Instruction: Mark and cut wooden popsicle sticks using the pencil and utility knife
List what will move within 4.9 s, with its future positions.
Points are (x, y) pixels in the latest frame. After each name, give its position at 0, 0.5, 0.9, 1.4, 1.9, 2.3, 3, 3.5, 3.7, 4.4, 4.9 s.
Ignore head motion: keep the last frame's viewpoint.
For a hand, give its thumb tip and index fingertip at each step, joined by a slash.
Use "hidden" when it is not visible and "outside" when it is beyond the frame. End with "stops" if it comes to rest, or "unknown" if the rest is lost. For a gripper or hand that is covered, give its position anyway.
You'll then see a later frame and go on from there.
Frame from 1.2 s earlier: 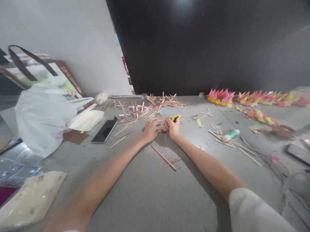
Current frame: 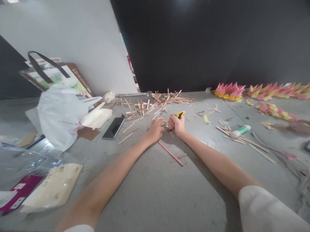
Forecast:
yellow and black utility knife: (180, 115) (179, 116) (179, 116) (178, 115) (181, 118) (179, 119) (176, 115) (178, 125) (180, 129) (178, 132) (177, 134)
wooden popsicle stick: (168, 130) (167, 133) (167, 133) (168, 130) (169, 130) (170, 133) (160, 130) (159, 125) (160, 124) (162, 125) (162, 125)
left hand: (159, 131)/(169, 131) (159, 141)/(169, 136) (163, 142)/(171, 139) (172, 138)/(169, 125) (173, 139)/(170, 125) (173, 138)/(169, 123) (163, 131)/(162, 118) (164, 125)/(158, 116) (164, 126)/(159, 116) (166, 128)/(162, 119) (166, 129)/(162, 119)
right hand: (169, 116)/(176, 121) (168, 115)/(177, 120) (169, 115)/(177, 120) (168, 116)/(176, 120) (171, 115)/(178, 121) (175, 110)/(180, 117) (171, 113)/(172, 116) (170, 123)/(169, 125) (172, 126)/(170, 123) (171, 130)/(168, 127) (170, 131)/(167, 128)

